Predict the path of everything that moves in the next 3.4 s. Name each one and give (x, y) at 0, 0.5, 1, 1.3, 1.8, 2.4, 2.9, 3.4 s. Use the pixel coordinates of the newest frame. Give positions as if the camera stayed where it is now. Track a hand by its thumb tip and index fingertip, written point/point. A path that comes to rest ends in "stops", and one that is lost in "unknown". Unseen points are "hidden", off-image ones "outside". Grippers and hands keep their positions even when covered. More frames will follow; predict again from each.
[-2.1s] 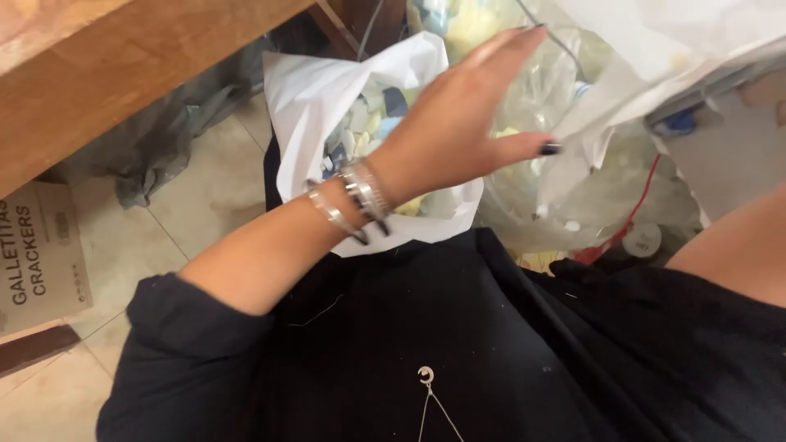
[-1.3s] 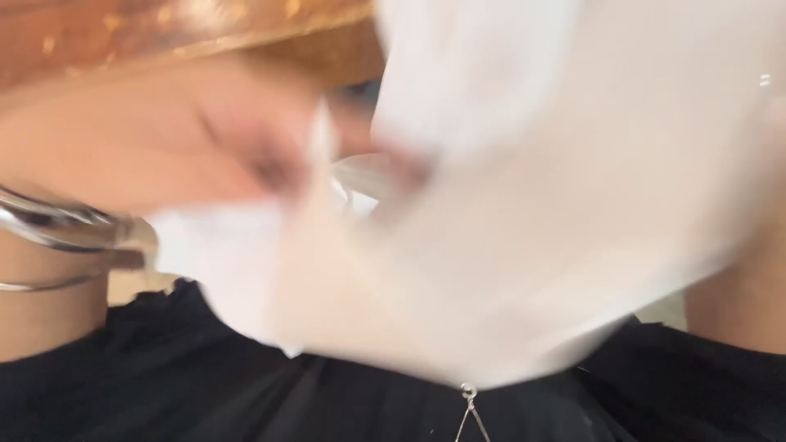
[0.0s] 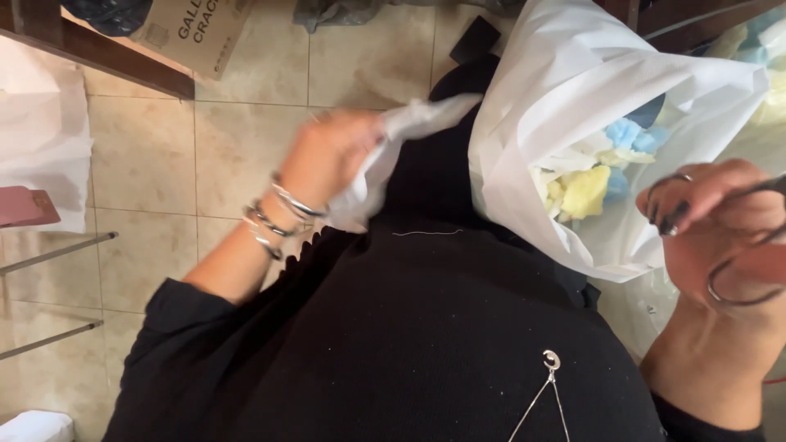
metal scissors: (764, 203) outside outside outside (605, 217) (613, 176) (610, 178) (591, 192)
white fabric piece: (387, 147) (404, 64) (394, 28) outside (437, 46) (468, 57) (484, 63) (506, 90)
left hand: (380, 152)/(383, 151) (234, 47)/outside (301, 98)/(318, 38) (427, 60)/outside outside (440, 24)/outside (450, 104)/outside (475, 140)/(594, 34)
right hand: (778, 259)/(698, 220) (660, 47)/outside outside outside (664, 304)/(628, 268) (627, 268)/(608, 240) (592, 252)/(625, 243) (583, 260)/(601, 243)

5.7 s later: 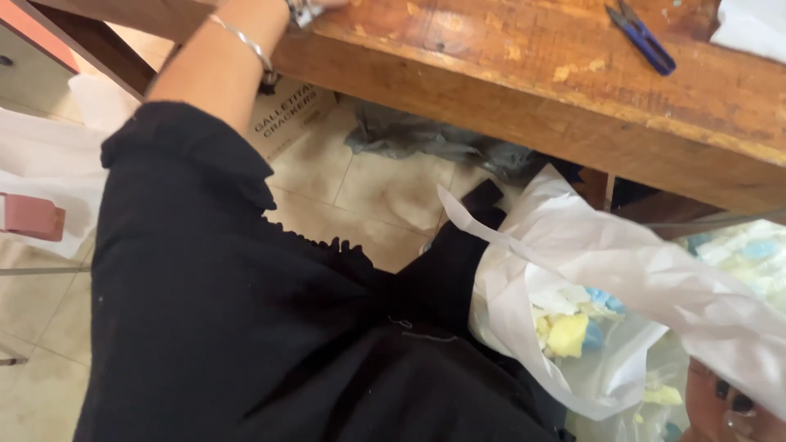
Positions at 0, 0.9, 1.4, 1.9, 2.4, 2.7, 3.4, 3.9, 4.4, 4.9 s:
metal scissors: (742, 415) outside (633, 352) (651, 333) (660, 432) (598, 388) (586, 383) (573, 386) (573, 377) (589, 389)
white fabric piece: (663, 282) (496, 262) (518, 348) (533, 325) (519, 314) (512, 323) (503, 325) (512, 325) (507, 337) (508, 334)
left hand: (505, 165)/(478, 98) (630, 254)/(643, 251) (568, 352)/(592, 328) (550, 294)/(568, 296) (556, 288)/(555, 296) (561, 311)/(541, 316) (581, 320)/(565, 328) (581, 321)/(541, 310) (585, 325)/(583, 336) (579, 328)/(571, 333)
right hand: (770, 394)/outside (772, 392)/(744, 344) (607, 379)/(615, 321) (604, 333)/(606, 354) (641, 429)/(648, 411) (586, 433)/(603, 404) (571, 404)/(594, 421) (554, 412)/(564, 425) (554, 403)/(573, 417) (564, 423)/(587, 409)

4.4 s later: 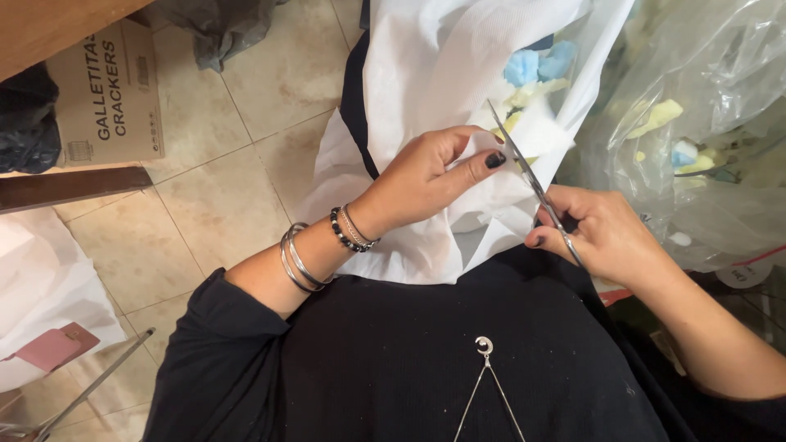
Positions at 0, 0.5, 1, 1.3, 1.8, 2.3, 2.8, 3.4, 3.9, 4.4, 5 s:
metal scissors: (538, 193) (561, 193) (552, 200) (541, 199) (612, 162) (601, 72) (654, 97) (573, 149) (579, 225) (553, 198) (546, 197)
white fabric piece: (424, 233) (423, 229) (424, 226) (425, 237) (439, 234) (429, 152) (457, 168) (392, 162) (474, 186) (473, 206) (462, 214)
white bag of foam and fabric scraps: (504, 86) (504, 86) (504, 86) (504, 86) (504, 86) (504, 86) (504, 86) (490, 106) (482, 96) stops
left hand: (501, 160)/(513, 163) (496, 167)/(497, 170) (499, 175)/(508, 170) (500, 197)/(513, 187) (507, 170)/(515, 163) (389, 135)/(431, 121) (504, 190)/(501, 105) (388, 122)/(374, 137) (487, 140)/(479, 163) (489, 156)/(498, 157) (487, 162)/(501, 155)
right hand: (528, 235)/(555, 235) (546, 251)/(570, 213) (544, 245)/(597, 238) (536, 259)/(583, 233) (559, 226)/(574, 113) (524, 127)/(537, 105) (565, 152)/(557, 141) (563, 200)/(562, 172) (558, 276)/(563, 229) (533, 242)/(566, 248) (534, 239)/(543, 245)

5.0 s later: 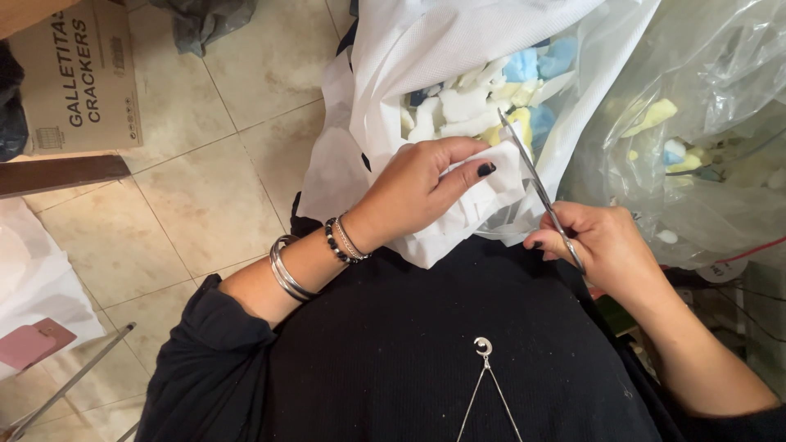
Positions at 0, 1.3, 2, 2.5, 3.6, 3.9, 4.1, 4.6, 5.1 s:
metal scissors: (543, 196) (537, 203) (539, 199) (540, 204) (532, 200) (566, 209) (530, 206) (531, 201) (534, 199)
white fabric piece: (461, 215) (450, 229) (448, 221) (458, 220) (447, 213) (443, 208) (444, 220) (442, 212) (444, 204)
left hand: (488, 162)/(501, 154) (492, 192)/(495, 187) (498, 181)/(476, 201) (498, 172)/(505, 160) (472, 171)/(464, 182) (467, 163)/(465, 171) (488, 172)/(466, 190) (478, 179)/(478, 185) (481, 166)/(485, 165)
right hand: (530, 239)/(538, 245) (531, 260)/(558, 231) (527, 240)/(576, 238) (523, 250)/(539, 235) (518, 236)/(527, 241) (543, 232)/(567, 225) (529, 260)/(557, 230) (534, 249)/(561, 232) (531, 243)/(578, 236)

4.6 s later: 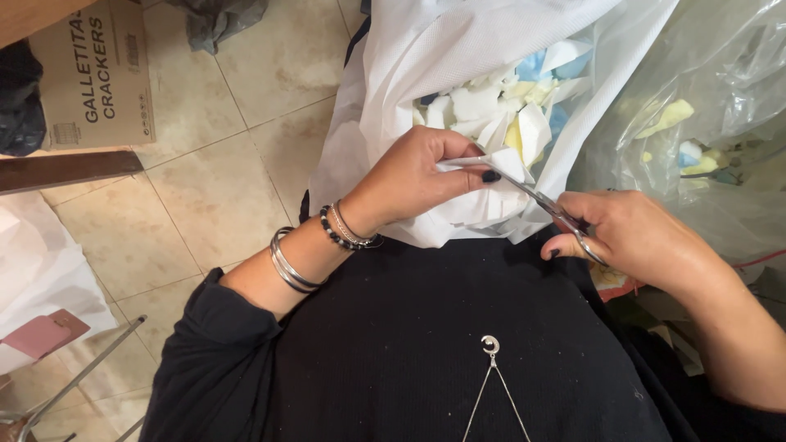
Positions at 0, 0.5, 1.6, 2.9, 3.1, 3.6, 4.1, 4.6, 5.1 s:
metal scissors: (544, 201) (547, 199) (545, 197) (587, 214) (549, 204) (550, 196) (584, 193) (542, 195) (539, 190)
white fabric piece: (454, 211) (457, 203) (485, 195) (457, 203) (460, 211) (456, 208) (456, 197) (486, 195) (487, 197)
left hand: (492, 179)/(491, 185) (495, 165)/(499, 164) (497, 144)/(497, 137) (493, 164)/(493, 136) (499, 175)/(484, 121) (492, 171)/(437, 180) (484, 152)/(454, 167) (507, 145)/(500, 143) (507, 159)/(470, 174)
right hand: (546, 250)/(574, 233) (543, 244)/(592, 238) (540, 248)/(554, 240) (565, 233)/(583, 226) (546, 266)/(577, 229) (551, 243)/(578, 239) (561, 240)/(586, 225) (523, 247)/(548, 215) (520, 231)/(556, 229)

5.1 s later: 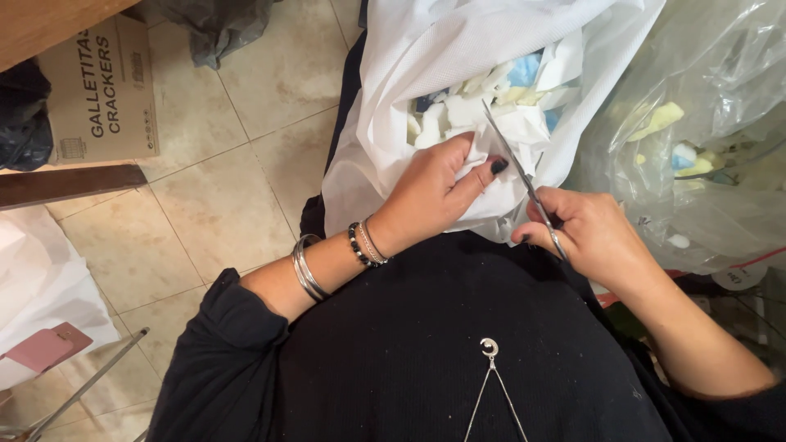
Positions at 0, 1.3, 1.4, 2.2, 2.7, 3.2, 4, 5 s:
metal scissors: (532, 193) (547, 193) (540, 197) (594, 137) (607, 114) (705, 113) (603, 141) (599, 210)
white fabric piece: (479, 199) (464, 205) (465, 211) (473, 198) (383, 175) (485, 163) (483, 183) (468, 176)
left hand: (497, 162)/(463, 177) (492, 174)/(464, 187) (491, 177)/(473, 192) (520, 157)/(496, 146) (502, 170)/(519, 167) (458, 192)/(454, 168) (498, 208)/(499, 125) (478, 154)/(471, 178)
right hand: (515, 232)/(550, 231) (542, 237)/(592, 238) (540, 241)/(592, 236) (519, 204)/(531, 156) (537, 166)/(542, 154) (595, 130)/(613, 122) (523, 177)/(540, 164) (582, 259)/(595, 226)

